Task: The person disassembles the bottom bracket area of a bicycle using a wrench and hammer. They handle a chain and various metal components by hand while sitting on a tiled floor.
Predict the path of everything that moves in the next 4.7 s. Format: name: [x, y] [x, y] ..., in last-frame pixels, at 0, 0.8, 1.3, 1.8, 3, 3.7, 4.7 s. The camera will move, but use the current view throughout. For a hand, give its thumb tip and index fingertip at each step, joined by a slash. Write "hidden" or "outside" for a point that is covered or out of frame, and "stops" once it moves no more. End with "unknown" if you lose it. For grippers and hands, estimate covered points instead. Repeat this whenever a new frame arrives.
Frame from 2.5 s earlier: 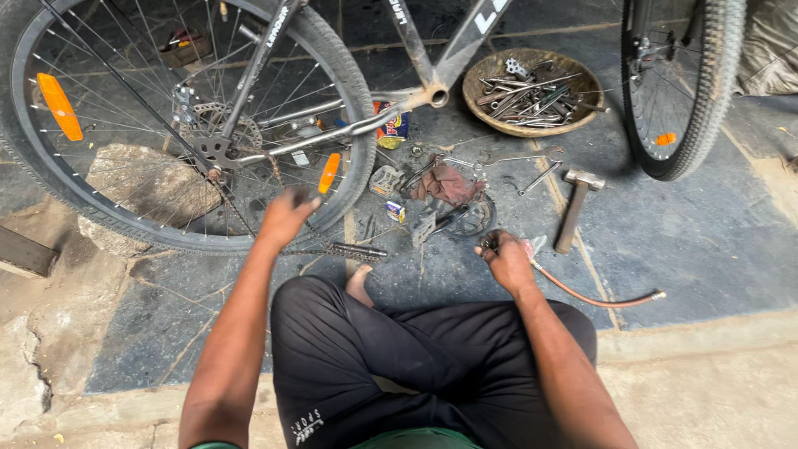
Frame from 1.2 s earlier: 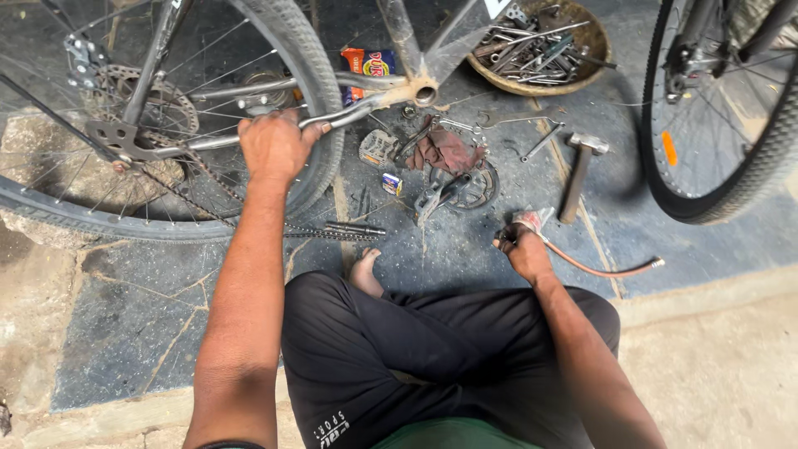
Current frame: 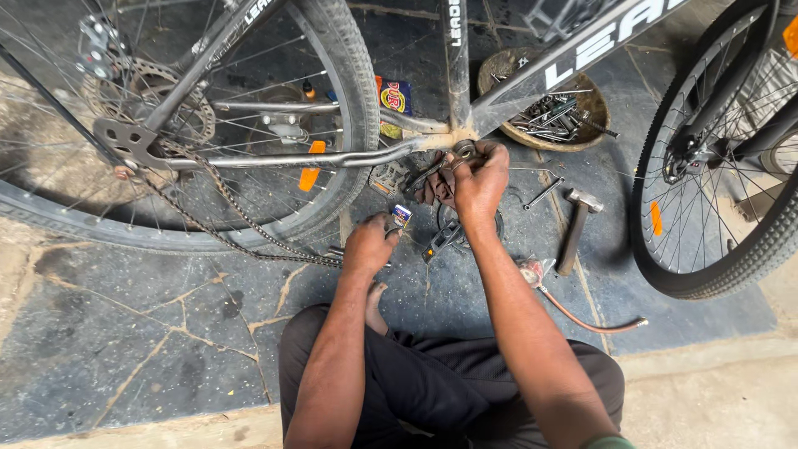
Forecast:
left hand: [398, 232]/[388, 219] [411, 246]/[397, 231] [412, 252]/[398, 235] [417, 255]/[402, 235] [420, 258]/[407, 240] [422, 271]/[411, 249] [427, 273]/[413, 249]
right hand: [451, 156]/[477, 151] [455, 160]/[471, 144] [455, 161]/[480, 149] [453, 150]/[479, 163] [483, 138]/[450, 168] [463, 137]/[456, 158] [485, 142]/[446, 157]

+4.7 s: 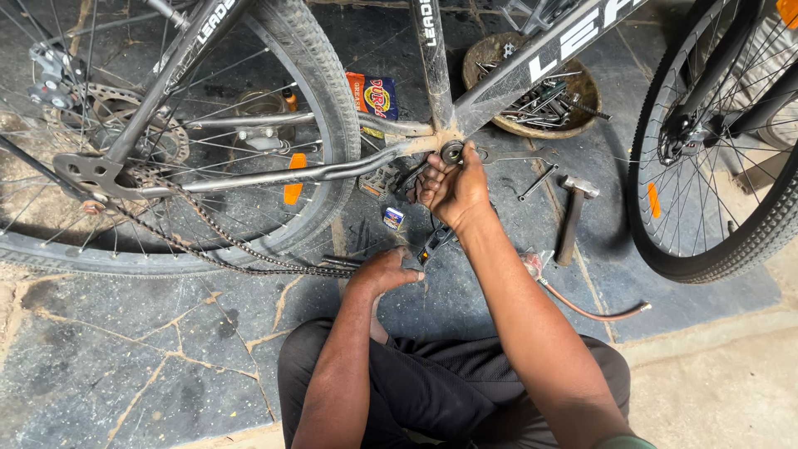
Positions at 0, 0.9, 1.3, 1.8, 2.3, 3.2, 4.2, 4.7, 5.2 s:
crank arm with chainring and pedal: [440, 237] [444, 233] [441, 235] [443, 233] [442, 235] [443, 232] [443, 233] [441, 233] [446, 219]
left hand: [422, 279]/[406, 254] [425, 281]/[409, 253] [426, 281]/[412, 256] [427, 282]/[410, 252] [427, 283]/[410, 253] [425, 284]/[414, 258] [428, 283]/[414, 256] [425, 283]/[413, 257] [430, 292]/[417, 270]
right hand: [473, 143]/[434, 161] [442, 147]/[464, 166] [440, 154]/[469, 160] [444, 148]/[468, 164] [449, 166]/[465, 151] [444, 150]/[460, 162] [466, 138]/[448, 166] [464, 137]/[444, 165] [488, 208]/[497, 207]

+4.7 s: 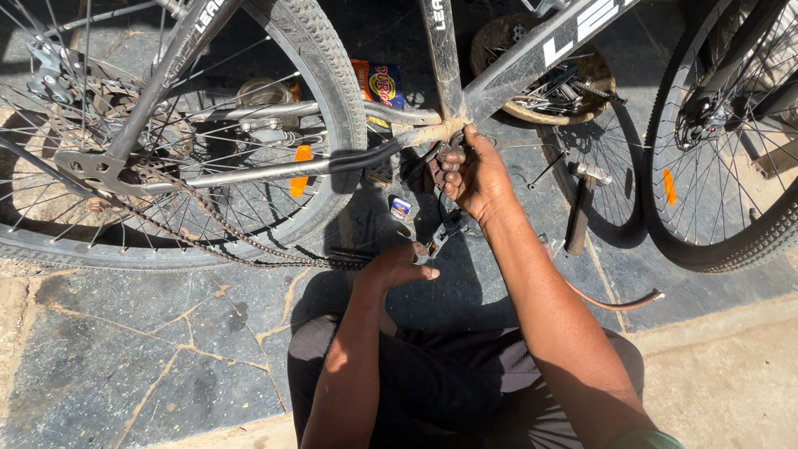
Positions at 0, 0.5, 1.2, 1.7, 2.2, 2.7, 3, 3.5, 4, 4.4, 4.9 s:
round bottom bracket cup: [460, 138] [454, 139] [454, 139] [454, 139] [454, 139] [454, 139] [454, 139] [454, 139] [454, 139] [454, 139] [447, 149]
large flat double-ended wrench: hidden hidden hidden hidden [513, 170] [532, 170] [556, 159] [479, 279] [483, 213] [478, 198] [490, 195]
crank arm with chainring and pedal: [451, 224] [457, 209] [454, 200] [459, 194] [461, 197] [460, 200] [472, 225] stops
left hand: [435, 277]/[423, 250] [440, 286]/[427, 262] [435, 283]/[415, 278] [437, 280]/[420, 275] [435, 278]/[417, 274] [429, 278]/[407, 276] [430, 274]/[417, 263] [417, 272]/[406, 262] [431, 181]/[413, 143] [443, 171]/[431, 159] [446, 166]/[433, 155]
right hand: [474, 126]/[454, 156] [500, 197]/[509, 196] [464, 178]/[469, 169] [490, 187]/[490, 176] [488, 198]/[479, 177] [517, 185]/[507, 180] [554, 140]/[554, 139] [463, 256]/[460, 257] [468, 177]/[461, 195] [452, 165]/[449, 188] [447, 171]/[453, 182]

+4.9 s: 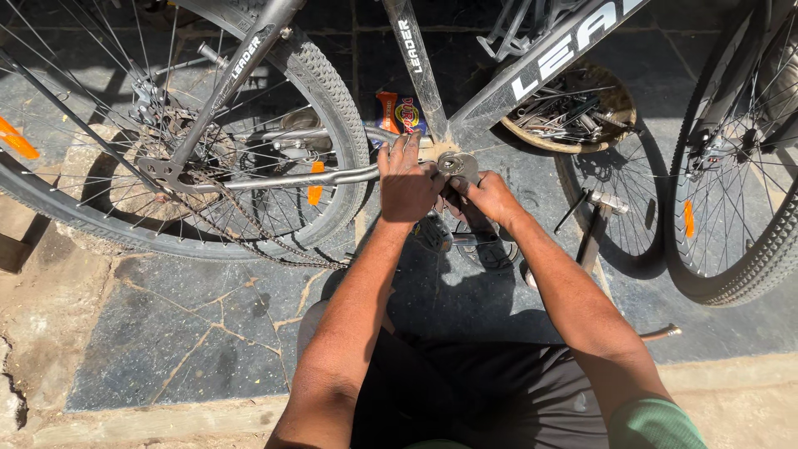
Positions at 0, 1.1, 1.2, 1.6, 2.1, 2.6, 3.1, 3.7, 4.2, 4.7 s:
large flat double-ended wrench: [494, 206] [459, 226] [456, 221] [433, 212] [436, 213] [457, 209] [494, 89] [430, 222] [423, 209] [480, 202]
left hand: [445, 177]/[435, 167] [443, 177]/[434, 174] [443, 183]/[431, 179] [431, 175]/[423, 173] [437, 169]/[425, 161] [432, 175]/[422, 168] [441, 185]/[429, 169] [433, 157]/[424, 165] [424, 166]/[419, 163] [424, 167]/[414, 159]
right hand: [452, 182]/[462, 193] [452, 212]/[443, 218] [445, 202]/[437, 205] [435, 187]/[425, 185] [438, 182]/[427, 180] [436, 193]/[437, 184] [463, 136]/[473, 136] [431, 200]/[429, 200] [427, 178]/[420, 174] [452, 186]/[456, 174]

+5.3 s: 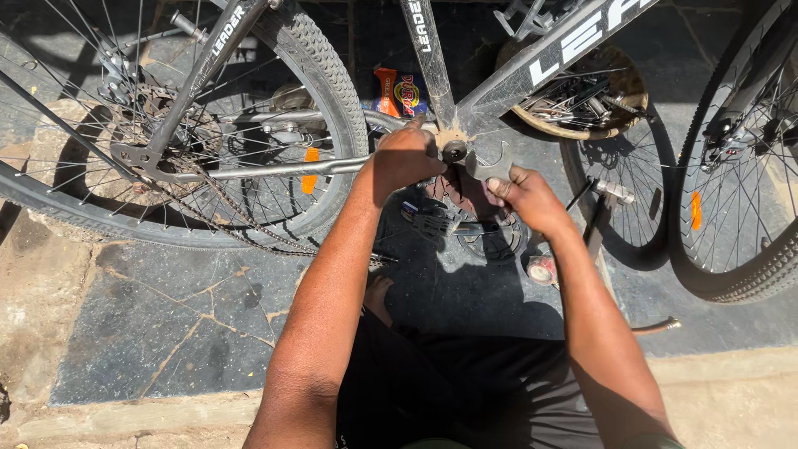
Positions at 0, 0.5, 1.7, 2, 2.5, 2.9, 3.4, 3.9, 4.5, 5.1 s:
large flat double-ended wrench: [524, 200] [411, 194] [414, 191] [415, 189] [417, 191] [521, 173] [562, 164] [415, 195] stops
left hand: [440, 171]/[427, 165] [432, 158]/[421, 159] [438, 151]/[424, 149] [436, 153]/[424, 153] [437, 151]/[423, 150] [433, 170]/[428, 151] [440, 147]/[427, 159] [431, 160]/[429, 157] [427, 155]/[426, 146] [423, 155]/[421, 149]
right hand: [486, 183]/[496, 194] [432, 172]/[416, 164] [437, 170]/[424, 156] [436, 167]/[423, 155] [435, 169]/[416, 168] [473, 173]/[479, 171] [513, 154]/[518, 156] [434, 172]/[419, 170] [436, 166]/[420, 165] [431, 171]/[417, 170]

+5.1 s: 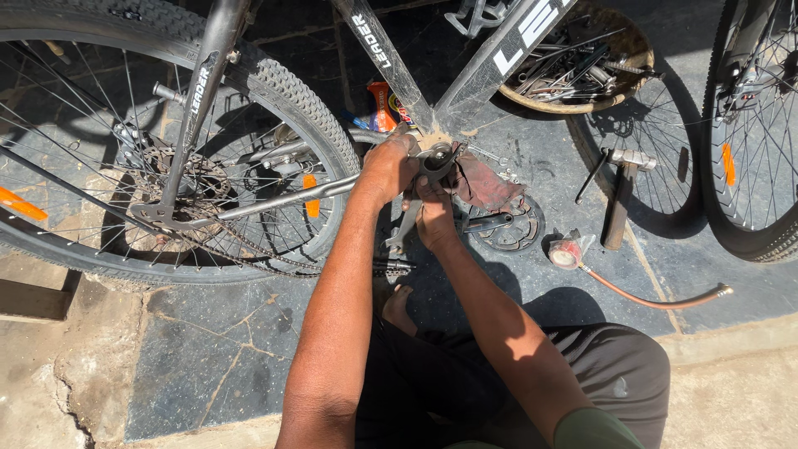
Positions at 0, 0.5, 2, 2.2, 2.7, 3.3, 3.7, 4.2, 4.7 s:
large flat double-ended wrench: [415, 203] [422, 205] [455, 211] [455, 210] [459, 211] [459, 210] [481, 199] [524, 79] [431, 229]
left hand: [412, 163]/[410, 156] [415, 164]/[409, 155] [422, 167]/[415, 175] [419, 168]/[416, 171] [421, 170]/[415, 172] [423, 167]/[416, 168] [424, 171]/[415, 168] [424, 158]/[410, 162] [430, 169]/[424, 161]
right hand: [424, 177]/[411, 177] [423, 180]/[413, 181] [442, 176]/[441, 187] [441, 173]/[442, 179] [440, 175]/[443, 182] [441, 172]/[446, 181] [450, 172]/[461, 177] [476, 135]/[487, 133] [438, 198]/[427, 209]

